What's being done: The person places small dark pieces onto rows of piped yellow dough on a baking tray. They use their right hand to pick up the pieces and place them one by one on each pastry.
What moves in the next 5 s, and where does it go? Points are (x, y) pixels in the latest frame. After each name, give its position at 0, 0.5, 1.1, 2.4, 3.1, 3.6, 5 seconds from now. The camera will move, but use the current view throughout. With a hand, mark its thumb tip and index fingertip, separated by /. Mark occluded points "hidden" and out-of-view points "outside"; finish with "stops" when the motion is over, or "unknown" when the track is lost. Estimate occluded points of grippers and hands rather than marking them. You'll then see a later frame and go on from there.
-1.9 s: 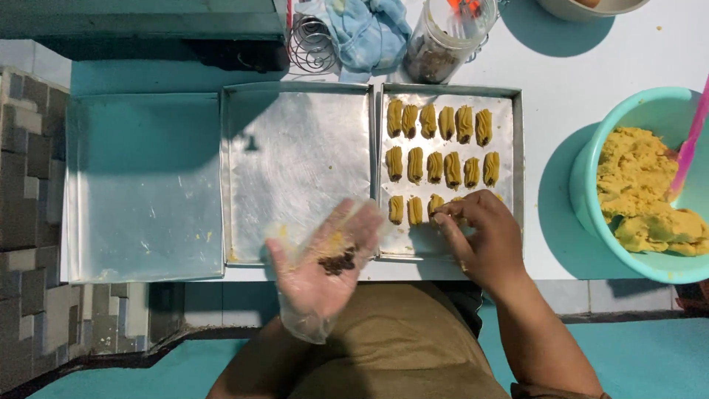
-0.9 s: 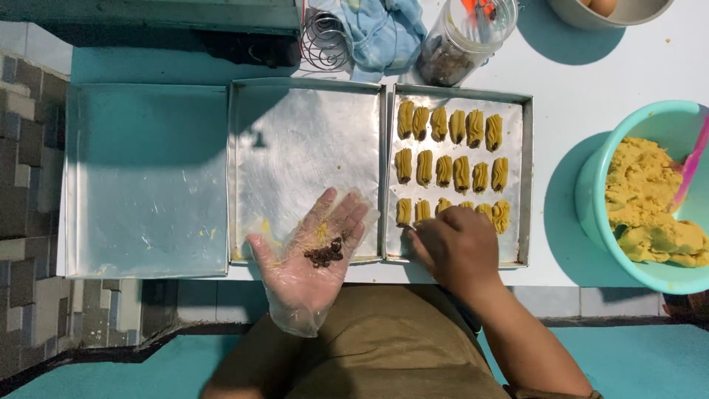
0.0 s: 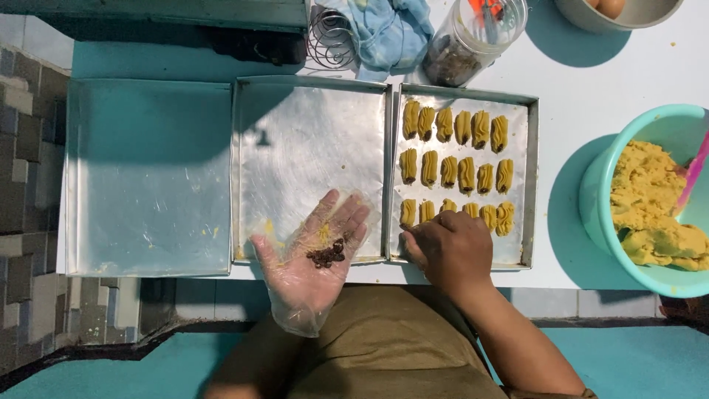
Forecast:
small pile of chocolate chips: (327, 255) (327, 256) (324, 257) (345, 263) (341, 270) (338, 269) (390, 282)
left hand: (253, 236)/(336, 194) (252, 236)/(337, 195) (250, 237)/(334, 196) (270, 240)/(357, 200) (266, 250)/(352, 209) (263, 249)/(348, 208) (334, 246)/(418, 225)
right hand: (404, 233)/(420, 233) (410, 236)/(422, 232) (414, 232)/(415, 229) (418, 252)/(406, 228) (422, 256)/(410, 229) (425, 252)/(416, 223) (407, 279)/(417, 268)

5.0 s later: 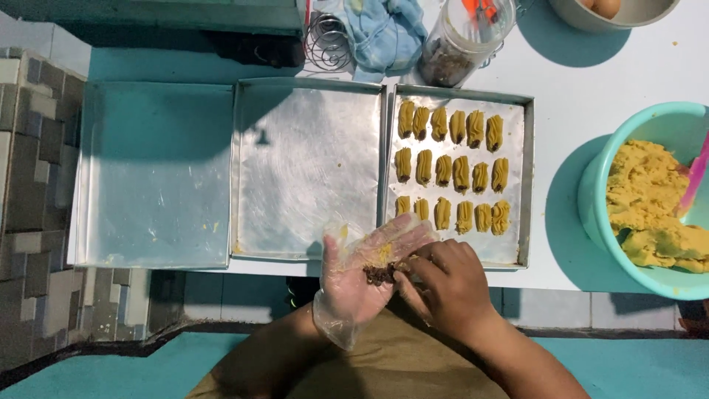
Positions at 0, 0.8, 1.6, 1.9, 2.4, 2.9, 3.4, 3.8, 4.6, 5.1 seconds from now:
small pile of chocolate chips: (379, 274) (379, 277) (380, 280) (379, 276) (375, 274) (368, 268) (380, 274) (371, 274) (351, 257) (357, 254)
single dark chocolate chip: hidden hidden hidden hidden (411, 254) (436, 239) (419, 235) (428, 231) (446, 228) (443, 227)
left hand: (324, 237)/(408, 219) (322, 241)/(408, 222) (323, 245)/(406, 222) (321, 236)/(407, 221) (319, 231)/(406, 220) (307, 232)/(397, 214) (323, 233)/(413, 217) (315, 236)/(402, 220) (281, 229)/(371, 195) (287, 227)/(376, 193)
right hand: (399, 274)/(409, 263) (394, 275)/(410, 273) (390, 272)/(402, 268) (396, 276)/(406, 268) (419, 259)/(422, 248) (446, 241)/(444, 241) (430, 241)/(437, 233) (435, 234)/(445, 231) (463, 235)/(461, 223) (457, 227)/(457, 219)

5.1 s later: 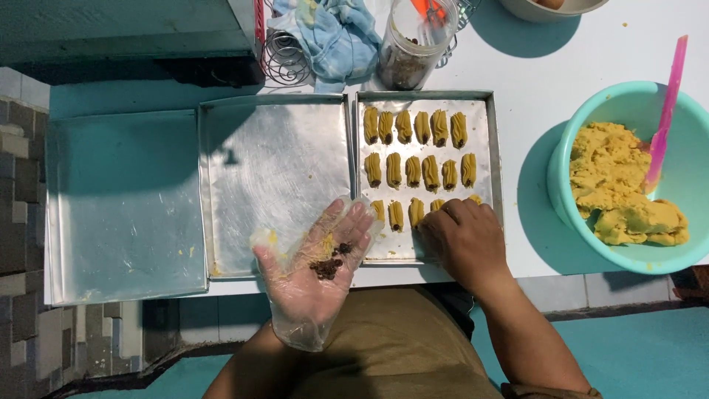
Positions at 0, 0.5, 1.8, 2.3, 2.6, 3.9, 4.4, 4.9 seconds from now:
small pile of chocolate chips: (327, 267) (344, 270) (337, 267) (339, 267) (341, 267) (341, 269) stops
left hand: (253, 248)/(341, 204) (276, 245)/(362, 208) (267, 249)/(351, 206) (268, 248)/(352, 205) (271, 248)/(355, 207) (272, 250)/(355, 207) (277, 250)/(358, 206) (278, 248)/(360, 207)
right hand: (433, 227)/(431, 219) (398, 255)/(406, 247) (449, 230)/(449, 228) (445, 231)/(447, 229) (444, 228)/(454, 227) (469, 231)/(467, 225) stops

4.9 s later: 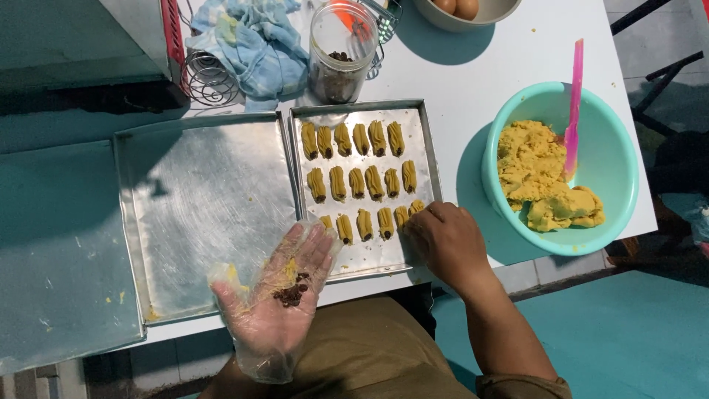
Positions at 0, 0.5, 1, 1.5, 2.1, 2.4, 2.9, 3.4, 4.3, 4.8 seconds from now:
right hand: (414, 233)/(416, 224) (419, 237)/(415, 224) (332, 275)/(328, 270) (319, 276)/(321, 271) (315, 280)/(318, 271) (315, 284)/(320, 272) (314, 283)/(318, 273) (317, 281)/(322, 274) (326, 285)/(325, 278) (331, 277)/(330, 267)

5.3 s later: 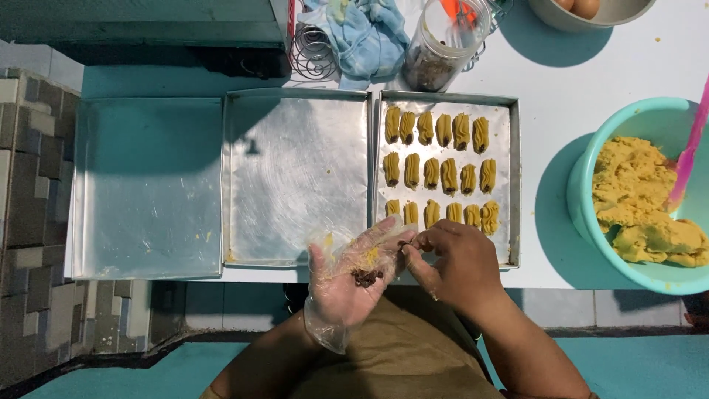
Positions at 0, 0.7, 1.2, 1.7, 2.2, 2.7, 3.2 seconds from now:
small pile of chocolate chips: (366, 277) (360, 272) (351, 266) (339, 261) stops
single dark chocolate chip: (402, 244) (411, 240) (394, 280) (500, 236) (494, 234) (490, 232) hidden
left hand: (304, 240)/(391, 216) (297, 238)/(382, 212) (288, 239)/(370, 208) (270, 241)/(352, 200) stops
right hand: (410, 252)/(420, 251) (421, 241)/(420, 247) (399, 281)/(402, 283) (505, 241)/(511, 241) (504, 235)/(502, 231) (502, 233)/(508, 245) (501, 225)/(507, 231)

